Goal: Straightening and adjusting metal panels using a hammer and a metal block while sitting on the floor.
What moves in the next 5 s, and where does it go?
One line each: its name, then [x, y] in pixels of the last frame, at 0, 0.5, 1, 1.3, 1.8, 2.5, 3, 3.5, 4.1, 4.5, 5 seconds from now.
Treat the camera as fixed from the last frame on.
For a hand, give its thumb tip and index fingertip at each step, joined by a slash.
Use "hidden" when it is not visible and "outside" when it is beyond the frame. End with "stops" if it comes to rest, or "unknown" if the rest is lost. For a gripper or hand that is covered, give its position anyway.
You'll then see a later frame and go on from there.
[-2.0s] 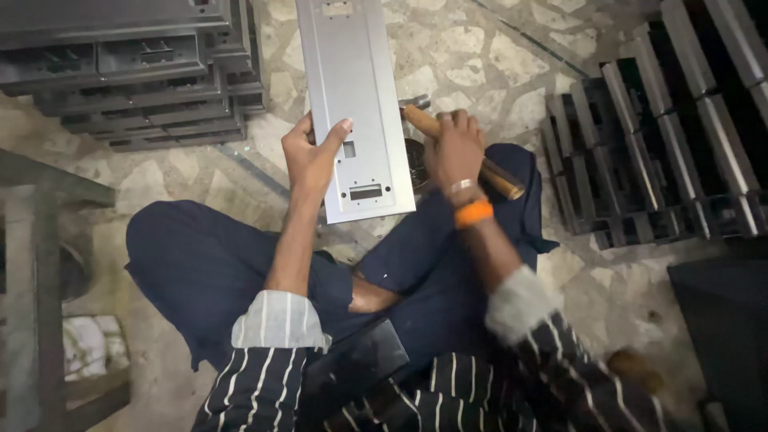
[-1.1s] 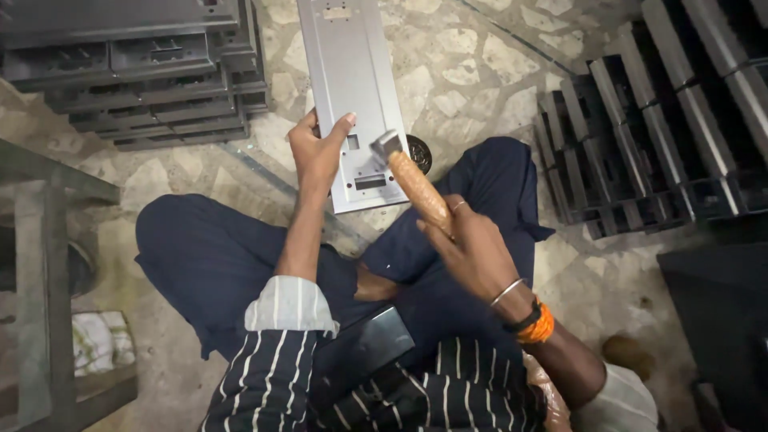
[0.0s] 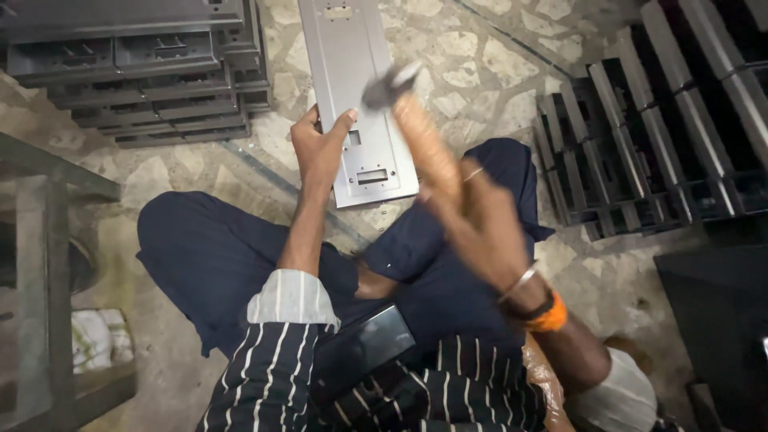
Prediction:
silver metal panel with cutouts: [356, 96] [360, 96] [357, 99] [359, 100] [360, 102] [363, 106] [365, 102] [312, 106] [293, 125] stops
hammer with wooden handle: [432, 156] [434, 164] [422, 179] [610, 108] [535, 106] [452, 130] [443, 133] [442, 141] stops
left hand: [352, 114]/[344, 107] [354, 112]/[346, 102] [353, 115]/[346, 107] [351, 115]/[345, 108] [350, 114]/[346, 111] [352, 117]/[346, 113] [357, 114]/[350, 109] [316, 149]/[339, 126] [297, 167]/[329, 152] [297, 162]/[333, 149] [297, 160]/[333, 150]
right hand: [425, 192]/[441, 177] [430, 198]/[453, 187] [423, 203]/[444, 194] [531, 138]/[525, 138] [484, 133]/[500, 124] [431, 113]/[440, 142] [432, 134]/[434, 120] [387, 108]/[380, 121] [398, 168]/[396, 163] [396, 166]/[392, 149] [399, 168]/[397, 163]

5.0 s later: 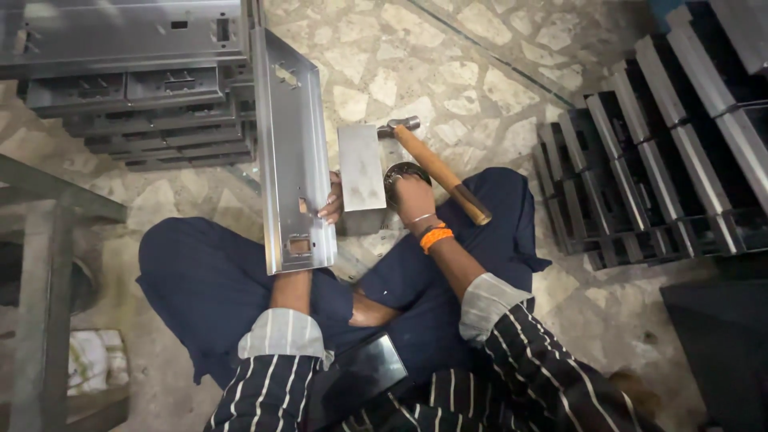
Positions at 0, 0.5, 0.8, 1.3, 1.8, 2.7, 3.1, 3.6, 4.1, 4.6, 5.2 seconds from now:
silver metal panel with cutouts: [294, 151] [292, 147] [289, 154] [292, 149] [291, 151] [301, 146] [357, 133] [363, 141] [359, 141] stops
left hand: [297, 188]/[334, 177] [299, 188]/[334, 174] [294, 193]/[331, 180] [299, 187]/[331, 178] [296, 182]/[332, 177] [306, 184]/[337, 197] [329, 150]/[337, 141] [329, 154]/[326, 145] [338, 159]/[323, 141] stops
right hand: [401, 193]/[398, 187] [392, 171]/[392, 168] [359, 203]/[362, 197] [372, 198]/[375, 180] [371, 184]/[370, 178] [372, 182]/[375, 175] [400, 191]/[403, 179] [400, 195]/[402, 186] stops

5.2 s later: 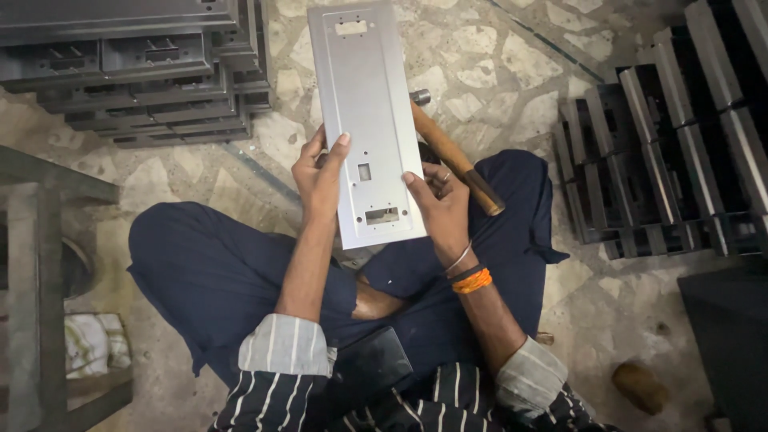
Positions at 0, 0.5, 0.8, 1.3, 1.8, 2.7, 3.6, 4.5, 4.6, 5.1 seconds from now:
silver metal panel with cutouts: [366, 122] [365, 126] [366, 126] [365, 126] [369, 131] [373, 136] [376, 134] stops
hammer with wooden handle: [454, 156] [454, 156] [454, 156] [454, 156] [454, 156] [465, 110] [620, 130] [432, 178] [445, 172] [505, 185]
right hand: [408, 176]/[409, 171] [408, 176]/[407, 171] [408, 175]/[408, 171] [408, 174]/[408, 170] [408, 179]/[409, 178] [465, 130]/[472, 126] [538, 124]/[551, 121] [415, 185]/[438, 183] [421, 173]/[446, 167] [453, 173]/[461, 164]

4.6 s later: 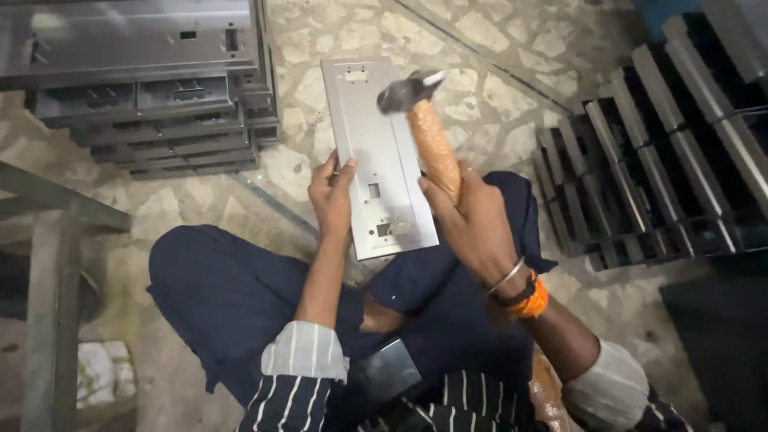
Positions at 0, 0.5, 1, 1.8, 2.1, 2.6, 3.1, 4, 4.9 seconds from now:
silver metal panel with cutouts: [378, 156] [378, 155] [380, 155] [380, 154] [378, 157] [376, 143] [227, 88] outside outside
hammer with wooden handle: [442, 166] [484, 147] [503, 151] [462, 164] [442, 170] [453, 186] stops
left hand: [353, 165]/[339, 151] [352, 164]/[342, 149] [355, 165]/[342, 150] [355, 164]/[343, 150] [353, 166]/[339, 153] [346, 156]/[342, 145] [250, 99]/[286, 74] [4, 75]/[46, 54] [46, 83]/[49, 90]
right hand: [420, 183]/[441, 179] [447, 176]/[454, 171] [454, 199]/[467, 188] [441, 148]/[443, 150] [443, 177]/[434, 152] [409, 141]/[399, 147] [267, 157]/[229, 119] [84, 94]/[29, 52] [110, 92]/[79, 69]

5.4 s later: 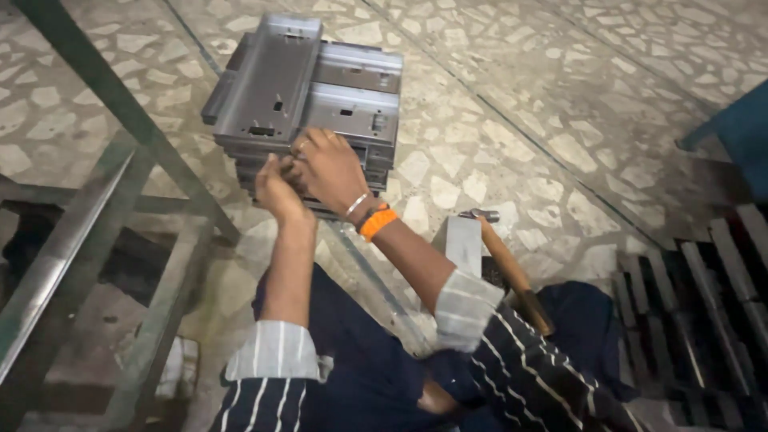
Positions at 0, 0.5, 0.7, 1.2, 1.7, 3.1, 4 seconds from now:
left hand: [270, 157]/[284, 159] [441, 221]/[444, 216] [488, 241]/[485, 232] [489, 247]/[487, 240] [447, 253]/[444, 231] [437, 266]/[438, 245] [442, 265]/[442, 246]
right hand: [298, 166]/[297, 152] [478, 237]/[482, 234] [497, 263]/[498, 258] [472, 287]/[473, 273] [483, 283]/[482, 280] [467, 289]/[471, 269] [483, 293]/[479, 266]

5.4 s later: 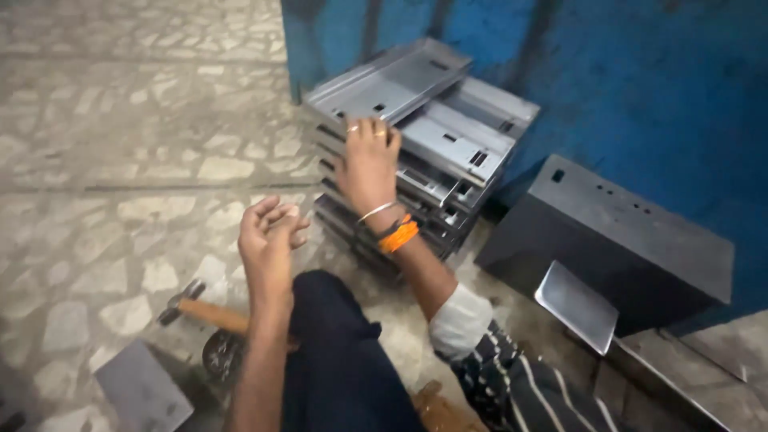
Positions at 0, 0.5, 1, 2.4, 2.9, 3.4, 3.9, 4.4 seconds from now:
silver metal panel with cutouts: [388, 84] [320, 156] [307, 209] [61, 307] [73, 316] [94, 312] stops
left hand: [291, 213]/[278, 201] [273, 219]/[268, 200] [277, 301]/[265, 273] [36, 330]/[49, 312] [73, 350]/[75, 335] [102, 349]/[105, 342] [109, 349]/[117, 342] [109, 348]/[114, 343]
right hand: [339, 159]/[349, 116] [351, 213]/[354, 201] [299, 238]/[241, 228] [124, 319]/[117, 283] [162, 384]/[162, 324] [185, 373]/[188, 326] stops

